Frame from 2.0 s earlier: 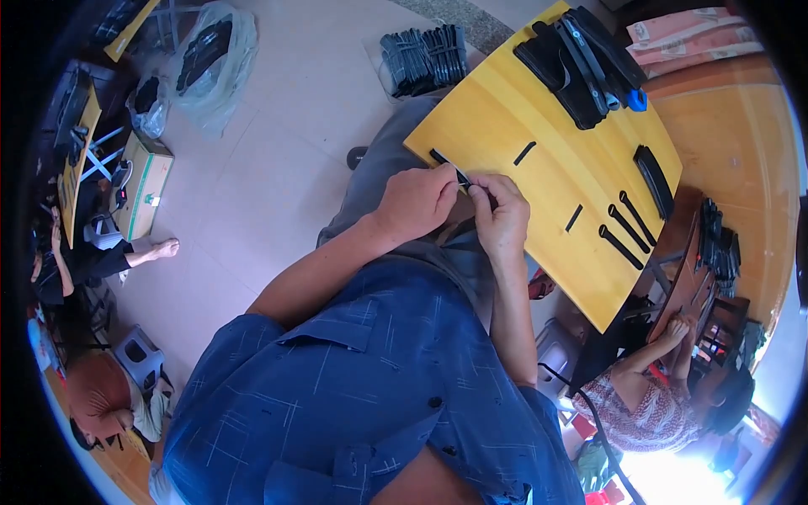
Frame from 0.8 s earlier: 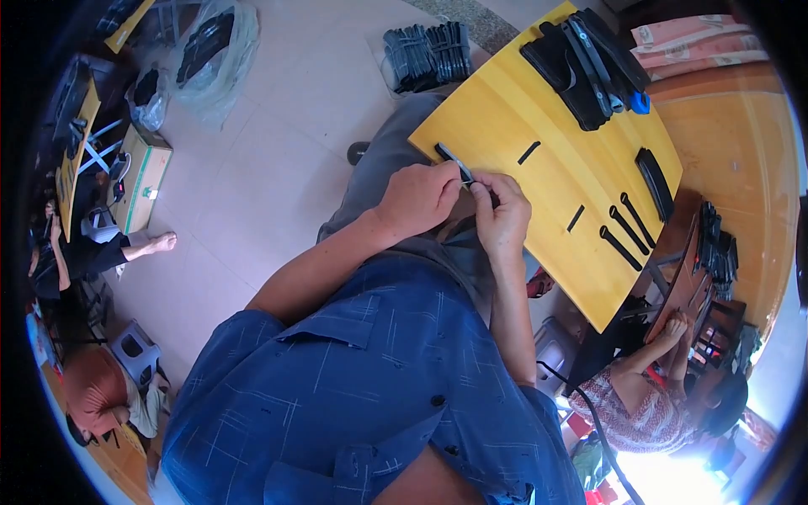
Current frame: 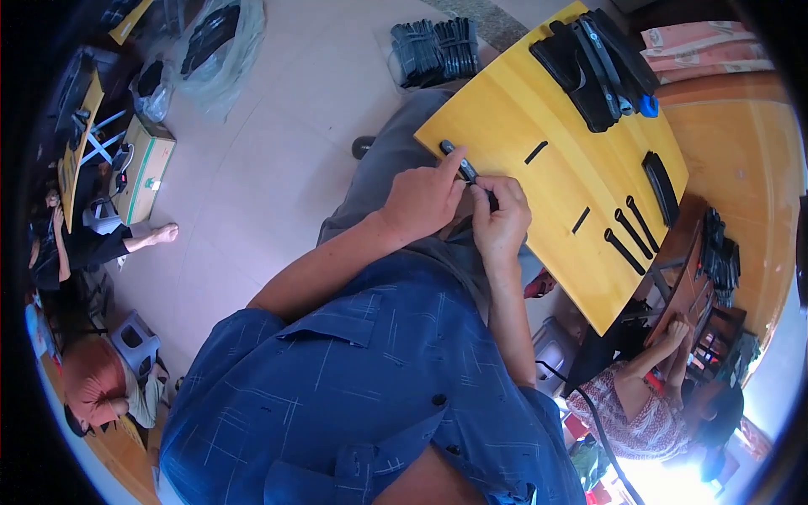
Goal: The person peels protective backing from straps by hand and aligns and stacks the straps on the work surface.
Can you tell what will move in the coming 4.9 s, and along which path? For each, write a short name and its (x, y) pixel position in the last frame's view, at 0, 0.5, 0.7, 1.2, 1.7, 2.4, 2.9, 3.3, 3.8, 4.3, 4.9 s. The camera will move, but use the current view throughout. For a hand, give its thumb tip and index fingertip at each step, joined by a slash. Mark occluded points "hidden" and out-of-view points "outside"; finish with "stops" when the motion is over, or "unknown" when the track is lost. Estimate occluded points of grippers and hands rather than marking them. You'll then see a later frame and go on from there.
gray strap with white logo: (471, 177) (470, 175) (471, 175) (472, 176) (473, 176) (474, 177) (457, 168) (525, 218) (520, 221) (524, 226) (528, 225)
left hand: (459, 186)/(460, 148) (455, 184)/(451, 141) (457, 185)/(452, 144) (454, 183)/(454, 148) (442, 167)/(445, 144) (441, 150)/(447, 146) (444, 167)/(450, 159) (446, 167)/(454, 160) (444, 167)/(453, 154) (447, 164)/(451, 157) (449, 165)/(447, 162)
right hand: (480, 189)/(481, 184) (480, 188)/(481, 185) (480, 189)/(481, 184) (480, 190)/(481, 185) (478, 190)/(481, 184) (485, 191)/(486, 186) (461, 168)/(465, 164) (458, 172)/(462, 168) (462, 164)/(468, 161) (461, 175)/(464, 164) (468, 160)/(469, 160)

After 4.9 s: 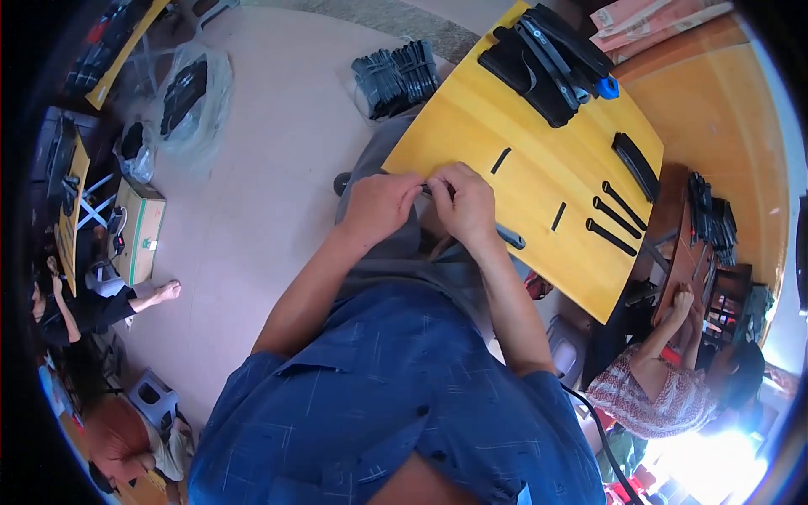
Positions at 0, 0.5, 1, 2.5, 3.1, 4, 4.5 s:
gray strap with white logo: (502, 232) (501, 214) (497, 238) (484, 233) (474, 230) (466, 215) (442, 192)
black and gray strap: hidden hidden hidden (605, 288) (594, 275) (602, 257) (602, 257)
left hand: (417, 190)/(416, 187) (416, 182)/(417, 182) (430, 206)/(412, 220) (429, 237)/(415, 247) (424, 225)/(411, 238) (433, 189)/(423, 210) (410, 176)/(405, 175)
right hand: (433, 182)/(435, 182) (433, 190)/(437, 190) (430, 203)/(435, 204) (632, 295)/(627, 294) (600, 275)/(623, 274) (470, 229)/(471, 211) (456, 201)/(455, 194)

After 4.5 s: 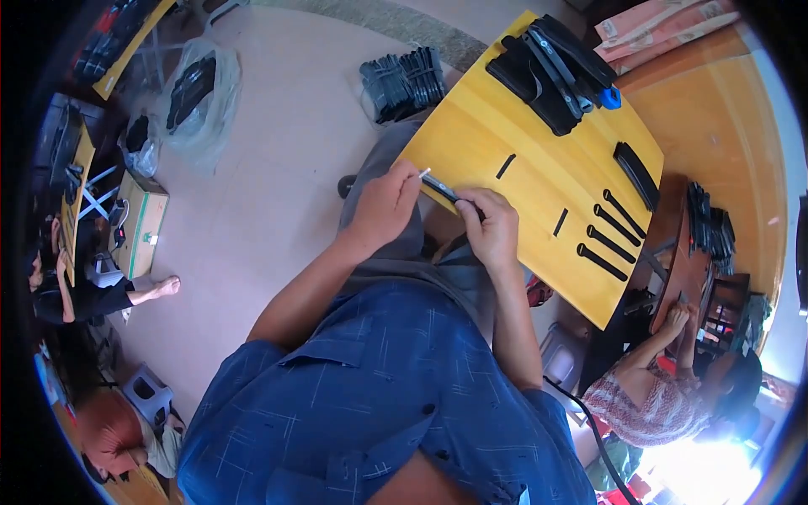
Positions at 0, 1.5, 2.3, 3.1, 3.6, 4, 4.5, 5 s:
gray strap with white logo: (449, 194) (443, 194) (442, 193) (443, 194) (499, 231) stops
left hand: (419, 177)/(414, 177) (435, 205)/(429, 201) (435, 204)/(426, 200) (418, 185)/(417, 160) (425, 195)/(426, 172) (424, 197)/(427, 172) (421, 192)/(426, 172) (414, 183)/(422, 173)
right hand: (462, 203)/(461, 197) (453, 206)/(454, 200) (453, 206)/(453, 203) (454, 210)/(453, 204) (436, 191)/(436, 184) (438, 192)/(441, 191) stops

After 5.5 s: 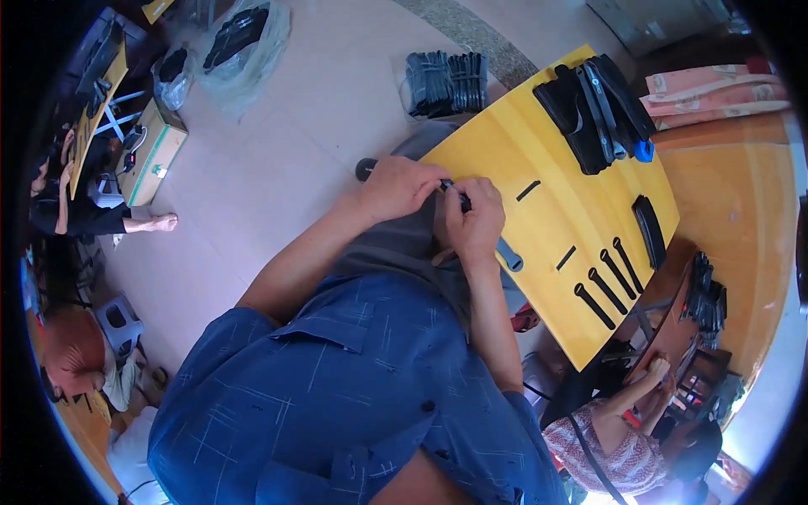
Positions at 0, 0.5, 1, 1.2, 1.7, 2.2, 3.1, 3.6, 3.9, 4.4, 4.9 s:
gray strap with white logo: (505, 251) (474, 217) (461, 242) (459, 243) (489, 246) (457, 132) (539, 136) (557, 150) (561, 154) (556, 148) (556, 148)
black and gray strap: hidden hidden hidden hidden (533, 226) (642, 338) (581, 354) (584, 361) (577, 357) (576, 307) (557, 283)
left hand: (437, 185)/(446, 178) (451, 194)/(428, 202) (460, 220)/(446, 236) (459, 222)/(451, 235) (479, 237)/(463, 245) (390, 97)/(392, 125) (529, 101)/(506, 112) (540, 141)/(537, 136) (557, 155)/(563, 146) (537, 290)/(537, 279) (512, 282)/(500, 295)
right hand: (454, 190)/(458, 191) (454, 194)/(458, 197) (466, 217)/(460, 220) (465, 229)/(468, 232) (525, 235)/(518, 251) (659, 364)/(655, 353) (608, 378)/(602, 371) (616, 384)/(615, 372) (611, 378)/(599, 376) (616, 319)/(607, 306) (583, 305)/(576, 277)

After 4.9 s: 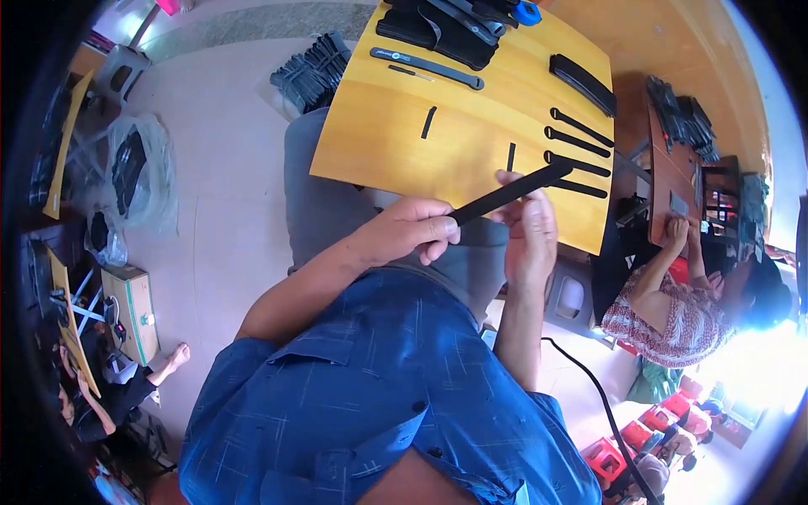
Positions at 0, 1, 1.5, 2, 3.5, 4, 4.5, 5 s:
black and gray strap: (500, 197) (467, 209) (462, 194) (474, 145) (468, 133) (469, 132) (468, 132) (457, 122)
left hand: (453, 224)/(451, 243) (422, 205)/(430, 186) (412, 183)/(409, 180) (421, 120)/(418, 128) (420, 104)/(411, 110) (421, 105)/(410, 110) (419, 103)/(409, 108) (424, 135)/(430, 108)
right hand: (541, 203)/(518, 177) (522, 218)/(514, 208) (514, 207)/(513, 197) (530, 162)/(526, 167) (524, 146)/(525, 156) (523, 143)/(524, 155) (522, 141)/(526, 155) (475, 146)/(490, 115)

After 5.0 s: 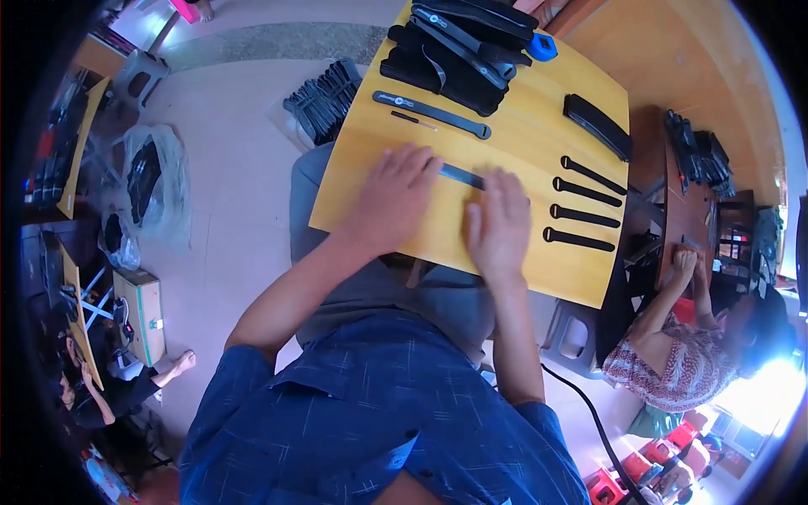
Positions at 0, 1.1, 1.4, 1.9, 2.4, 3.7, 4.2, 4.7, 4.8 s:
black and gray strap: (579, 240) (579, 240) (579, 240) (541, 278) (455, 266) (471, 192) stops
black and gray strap: (460, 175) (476, 182) stops
left hand: (423, 192)/(431, 163) (435, 219)/(437, 163) (421, 279)/(429, 232) (440, 302)/(457, 278) (442, 272)/(443, 261) (417, 163)/(408, 171) stops
right hand: (476, 204)/(492, 172) (497, 225)/(539, 198) (541, 251)/(559, 231) (501, 289)/(515, 268) (460, 276)/(461, 268) (531, 208)/(529, 206) stops

